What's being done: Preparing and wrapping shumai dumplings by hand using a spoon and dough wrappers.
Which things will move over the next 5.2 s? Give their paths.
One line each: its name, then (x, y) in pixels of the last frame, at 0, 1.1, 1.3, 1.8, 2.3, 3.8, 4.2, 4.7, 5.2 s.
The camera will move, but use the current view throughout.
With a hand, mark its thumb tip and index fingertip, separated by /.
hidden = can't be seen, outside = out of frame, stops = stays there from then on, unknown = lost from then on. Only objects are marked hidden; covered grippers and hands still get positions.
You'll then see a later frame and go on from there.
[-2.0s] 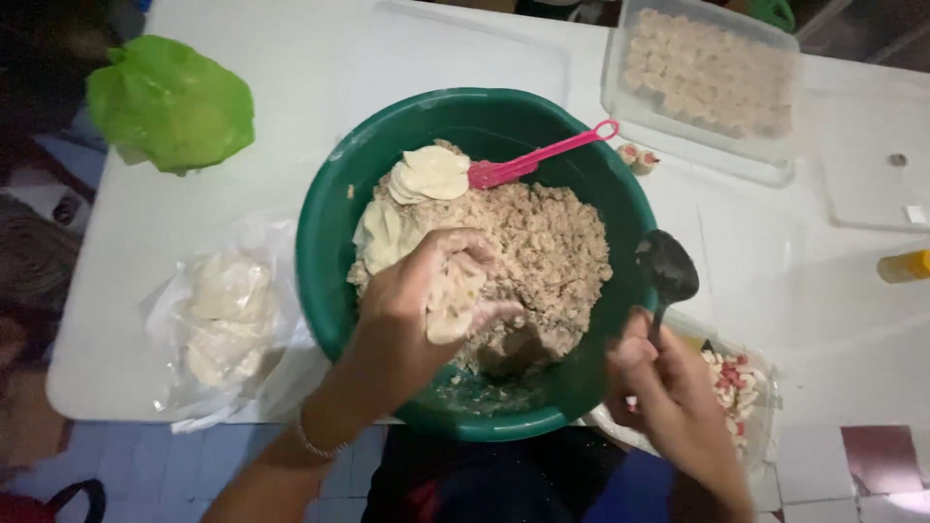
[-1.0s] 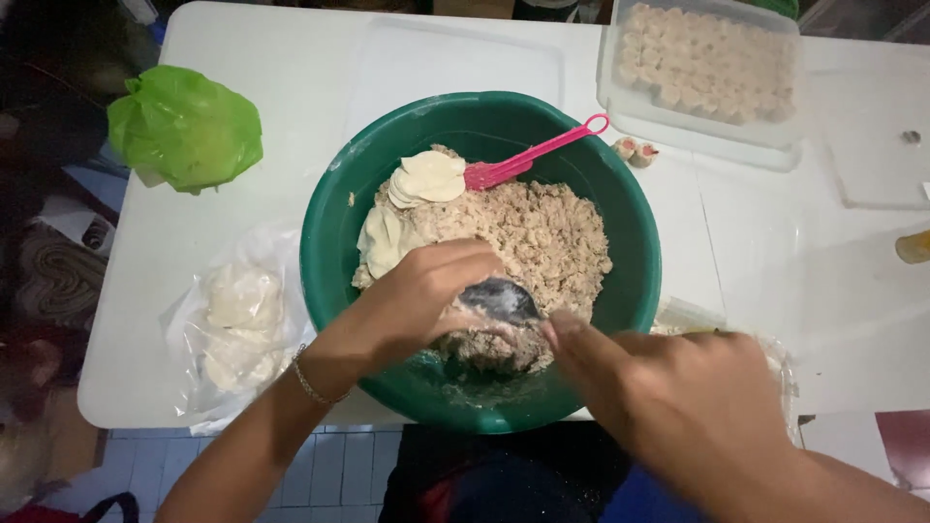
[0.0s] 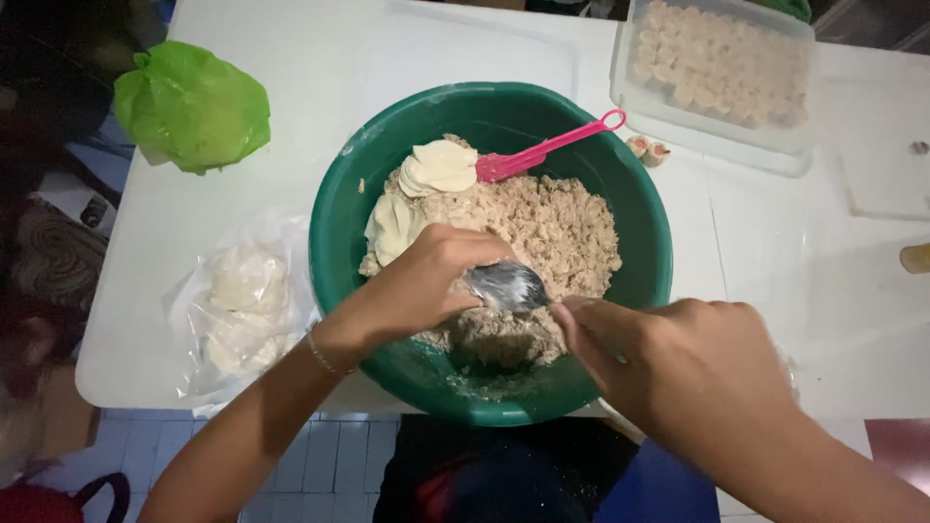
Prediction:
metal spoon: (543, 301) (554, 332) (554, 336) (543, 256) (514, 284) (577, 302) (585, 290) (567, 270) (574, 308)
shumai dumpling: (468, 283) (501, 289) (489, 283) (459, 257) (468, 295) (491, 286) (488, 277) (492, 270) (477, 282)
left hand: (501, 300)/(522, 278) (467, 265)/(506, 275) (466, 279)/(493, 284) (500, 297)/(484, 277) (479, 334)/(481, 308) (514, 304)/(519, 266) (505, 291)/(524, 264) (543, 312)/(531, 276) (494, 303)/(512, 273)
right hand: (572, 323)/(598, 345) (577, 353)/(571, 351) (582, 341)/(563, 350) (564, 296)/(561, 273) (520, 306)/(518, 285) (613, 328)/(610, 319) (616, 315)/(621, 323) (588, 302)/(601, 305) (603, 333)/(620, 346)

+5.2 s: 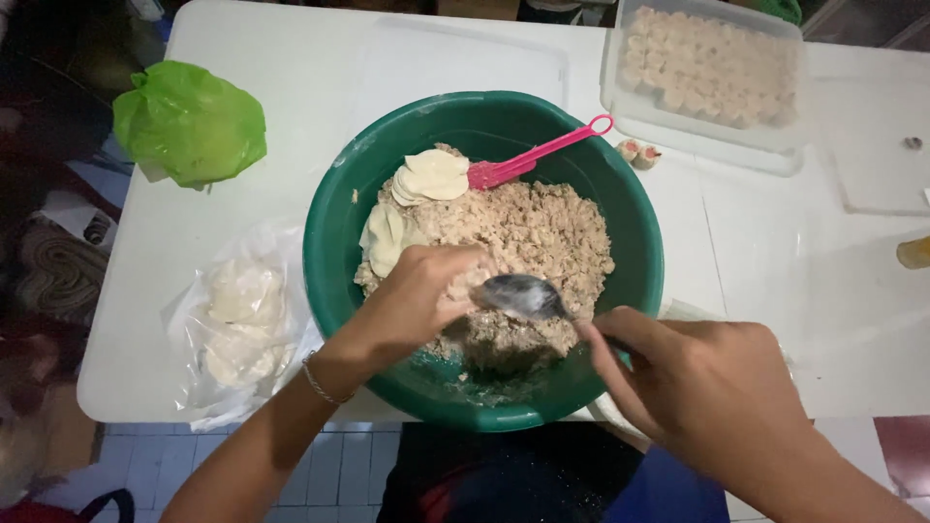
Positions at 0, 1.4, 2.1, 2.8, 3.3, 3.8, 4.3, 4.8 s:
metal spoon: (559, 311) (564, 308) (516, 244) stops
shumai dumpling: (465, 288) (486, 286) (456, 273) (457, 327) (518, 363) (452, 368) (436, 364) (447, 369)
left hand: (483, 308)/(500, 279) (505, 312)/(494, 285) (422, 321)/(479, 263) (383, 272)/(479, 228) (521, 410)/(507, 358) (507, 405)/(476, 386) (485, 397)/(465, 374) (500, 412)/(471, 378)
right hand: (588, 336)/(605, 348) (598, 326)/(627, 352) (501, 307)/(504, 266) (457, 350)/(445, 312) (554, 377)/(568, 333) (693, 352)/(693, 342) (673, 331)/(670, 336) (646, 329)/(650, 322)

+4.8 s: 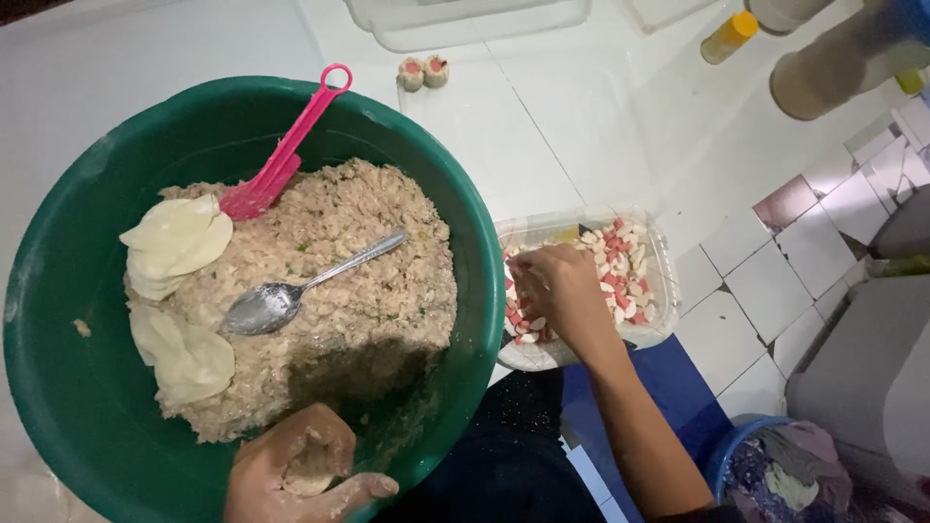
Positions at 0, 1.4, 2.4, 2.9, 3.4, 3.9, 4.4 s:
shumai dumpling: (310, 472) (359, 450) (344, 426) (314, 446) (257, 459) (252, 359) (286, 443)
red crab stick piece: hidden (434, 322) hidden hidden (370, 327) (322, 291) hidden
left hand: (394, 471)/(342, 463) (380, 469)/(382, 459) (345, 443)/(332, 471) (299, 471)/(312, 481) (336, 504)/(306, 460) (171, 408)/(223, 321) (118, 486)/(251, 316)
right hand: (510, 273)/(510, 264) (399, 488)/(365, 464) (359, 493)/(341, 451) outside/(316, 459) (361, 416)/(387, 413) (386, 380)/(336, 356) (293, 480)/(238, 457)

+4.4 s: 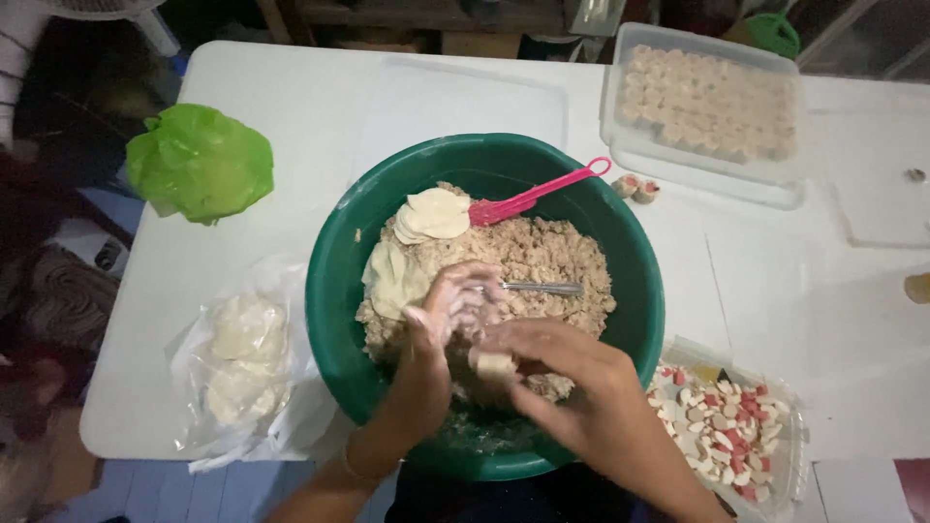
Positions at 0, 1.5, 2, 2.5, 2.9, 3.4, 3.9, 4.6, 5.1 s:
metal spoon: (517, 286) (517, 286) (517, 286) (517, 286) (517, 286) (511, 286) (513, 288) (523, 297) (580, 283)
shumai dumpling: (494, 366) (673, 202) stops
round dough wrapper: hidden hidden hidden hidden hidden (405, 289) (408, 271) (417, 266) (477, 317)
right hand: (494, 390)/(483, 349) (673, 211)/(670, 187) (679, 208)/(670, 180) (681, 207)/(673, 175) (671, 205)/(673, 186) (543, 301)/(534, 288) (543, 303)/(539, 291) (555, 297)/(558, 303) (536, 320)/(547, 320)

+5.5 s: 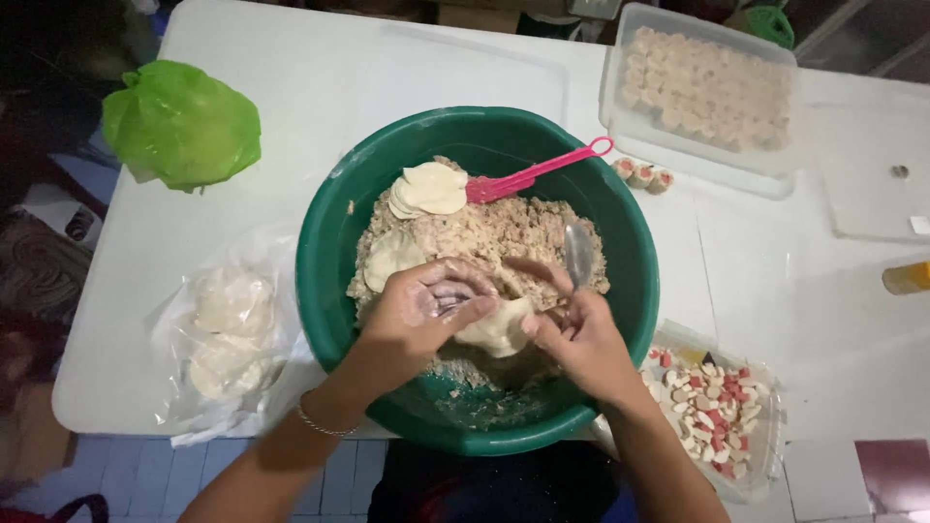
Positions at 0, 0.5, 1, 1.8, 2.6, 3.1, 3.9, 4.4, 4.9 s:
metal spoon: (578, 286) (600, 289) (630, 275) (494, 188) (552, 307) (535, 302) (538, 303) (582, 286) (613, 285)
round dough wrapper: (496, 325) (511, 338) (447, 283) (389, 281) (398, 297) (404, 265) (407, 250) (503, 259) (508, 284)
round dough wrapper: hidden hidden (519, 299) (434, 187) stops
left hand: (495, 301)/(492, 282) (485, 297)/(481, 276) (433, 279)/(427, 277) (378, 292)/(397, 249) (412, 315)/(404, 279) (385, 269)/(405, 257) (375, 246)/(408, 275) (502, 271)/(511, 239) (517, 291)/(502, 299)
right hand: (507, 320)/(512, 312) (518, 335)/(522, 324) (548, 303)/(547, 304) (500, 216)/(501, 221) (590, 330)/(594, 329) (566, 319)/(558, 318) (561, 307)/(563, 322) (600, 309)/(584, 307) (634, 307)/(611, 316)

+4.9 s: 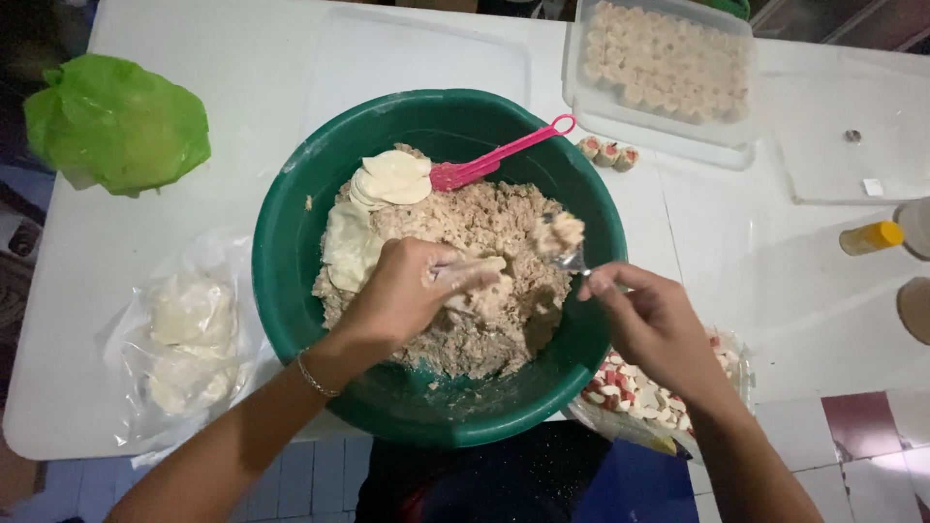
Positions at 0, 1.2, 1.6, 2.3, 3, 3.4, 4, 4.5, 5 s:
metal spoon: (578, 266) (577, 260) (561, 317) (570, 255) (536, 308) (511, 300) (530, 329) (580, 276) (576, 290)
round dough wrapper: (472, 272) (419, 222) (502, 318) (394, 291) (419, 296) (463, 294) (459, 309) (456, 297) (475, 380)
left hand: (482, 278)/(469, 288) (370, 191)/(409, 181) (473, 274)/(529, 282) (376, 314)/(376, 256) (424, 340)/(383, 272) (418, 286)/(442, 265) (417, 293)/(444, 275) (407, 299)/(463, 269) (551, 405)/(514, 315)
right hand: (599, 286)/(578, 297) (594, 279)/(594, 280) (575, 325)/(587, 339) (584, 256)/(603, 281) (557, 323)/(549, 331) (534, 338)/(518, 318) (556, 369)/(546, 341) (554, 324)/(577, 340) (528, 375)/(566, 357)

